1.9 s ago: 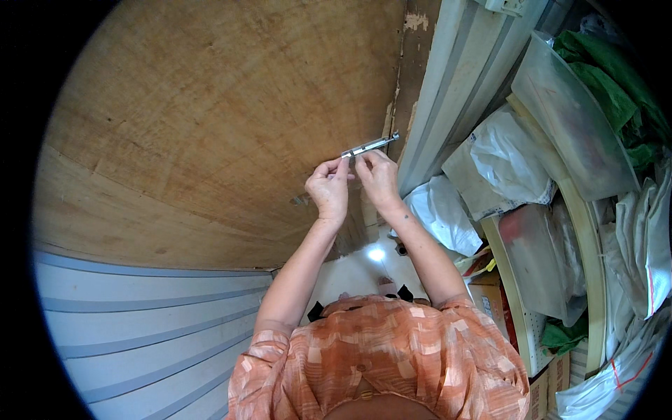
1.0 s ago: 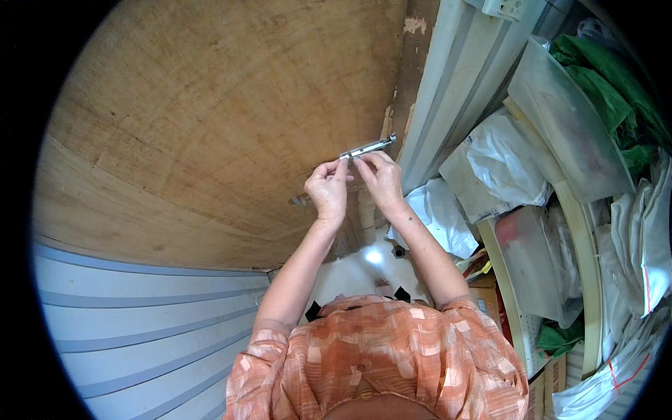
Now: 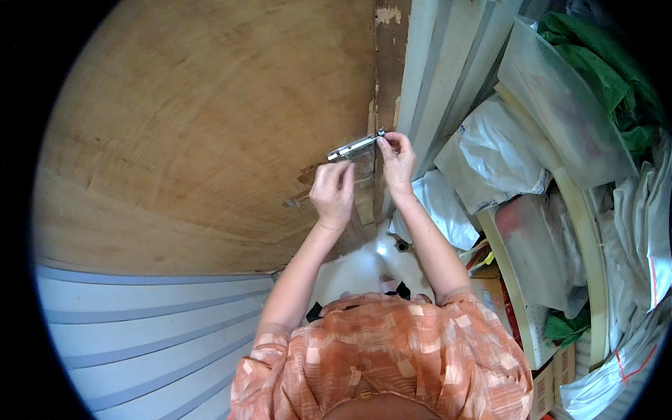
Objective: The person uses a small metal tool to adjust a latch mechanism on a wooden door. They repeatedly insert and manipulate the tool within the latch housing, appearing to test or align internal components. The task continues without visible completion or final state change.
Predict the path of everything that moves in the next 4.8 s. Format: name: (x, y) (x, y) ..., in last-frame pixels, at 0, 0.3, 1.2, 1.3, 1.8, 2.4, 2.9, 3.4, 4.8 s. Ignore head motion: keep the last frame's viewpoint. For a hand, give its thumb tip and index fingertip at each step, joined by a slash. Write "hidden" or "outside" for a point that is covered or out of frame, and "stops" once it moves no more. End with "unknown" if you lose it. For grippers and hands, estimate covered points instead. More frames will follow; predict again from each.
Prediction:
silver sliding bolt latch: (354, 146) (363, 141) (371, 137) (374, 137) (379, 131) (372, 131) (373, 130) (353, 142) (355, 144)
left hand: (351, 165)/(347, 162) (367, 150)/(364, 146) (360, 146)/(358, 148) (360, 144)/(359, 147) (366, 131)/(363, 132) (364, 136)/(357, 132) (369, 135)/(362, 132) (321, 170)/(321, 165) (329, 161)/(329, 158)
right hand: (380, 139)/(385, 136) (378, 140)/(382, 137) (357, 175)/(358, 166) (352, 175)/(355, 164) (339, 158)/(347, 150) (330, 158)/(345, 149) (332, 160)/(344, 148) (340, 155)/(346, 157) (342, 158)/(346, 158)

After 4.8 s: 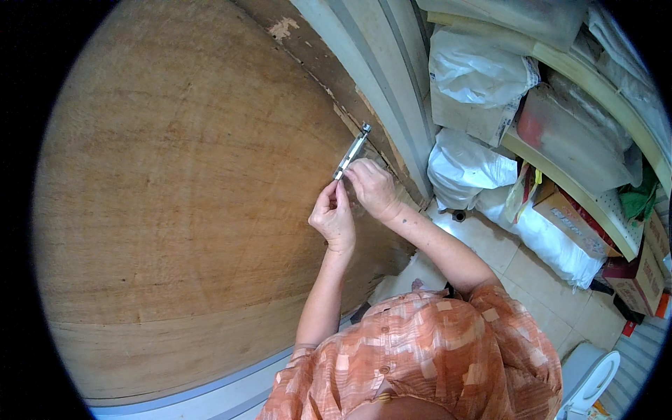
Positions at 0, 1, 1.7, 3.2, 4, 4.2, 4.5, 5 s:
left hand: (338, 183)/(338, 180) (343, 186)/(340, 180) (345, 186)/(342, 180) (350, 185)/(347, 180) stops
right hand: (348, 173)/(352, 170) (352, 171)/(354, 165) (352, 172)/(358, 167) (356, 169)/(365, 153) (359, 166)/(368, 158) (357, 168)/(366, 157) (359, 169)/(368, 157) (366, 169)/(372, 165)

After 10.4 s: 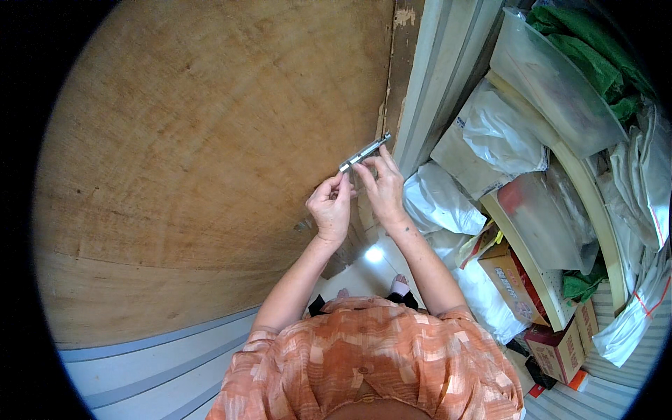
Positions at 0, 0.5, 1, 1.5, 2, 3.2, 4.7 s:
left hand: (345, 177)/(346, 174) (345, 177)/(345, 174) (347, 179)/(346, 176) (349, 178)/(348, 175) (349, 178)/(348, 175) (348, 178)/(348, 176) (338, 190)/(336, 184)

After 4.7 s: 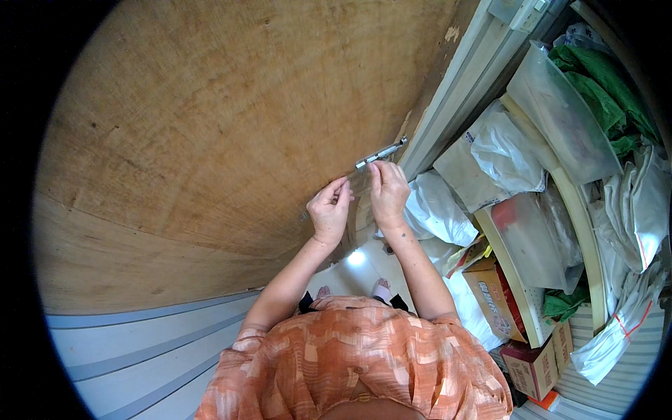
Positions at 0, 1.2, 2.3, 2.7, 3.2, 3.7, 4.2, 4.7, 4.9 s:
left hand: (345, 185)/(344, 179) (345, 184)/(344, 178) (350, 184)/(349, 176) (354, 180)/(352, 172) (357, 178)/(355, 171) stops
right hand: (372, 166)/(374, 166) (373, 165)/(375, 166) (374, 165)/(377, 164) (374, 166)/(376, 164) (374, 165)/(376, 165) (375, 166)/(377, 164) (382, 165)/(381, 162) (389, 168)/(391, 157) (376, 169)/(382, 160)

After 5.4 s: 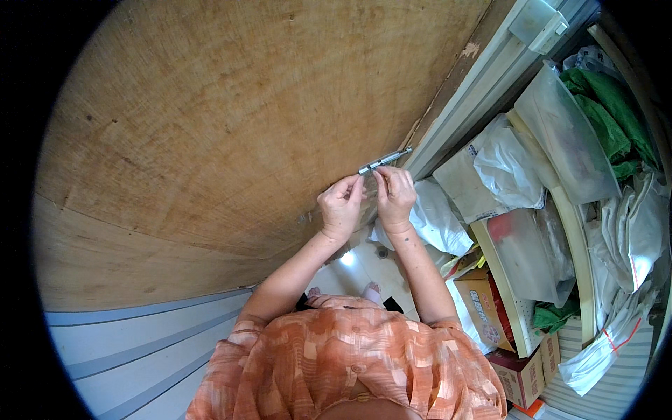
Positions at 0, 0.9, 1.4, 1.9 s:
left hand: (360, 180)/(359, 178) (361, 181)/(360, 179) (360, 180)/(360, 177) (352, 208)/(364, 206)
right hand: (377, 174)/(381, 171) (378, 174)/(381, 171) (379, 174)/(384, 168) (368, 222)/(371, 205)

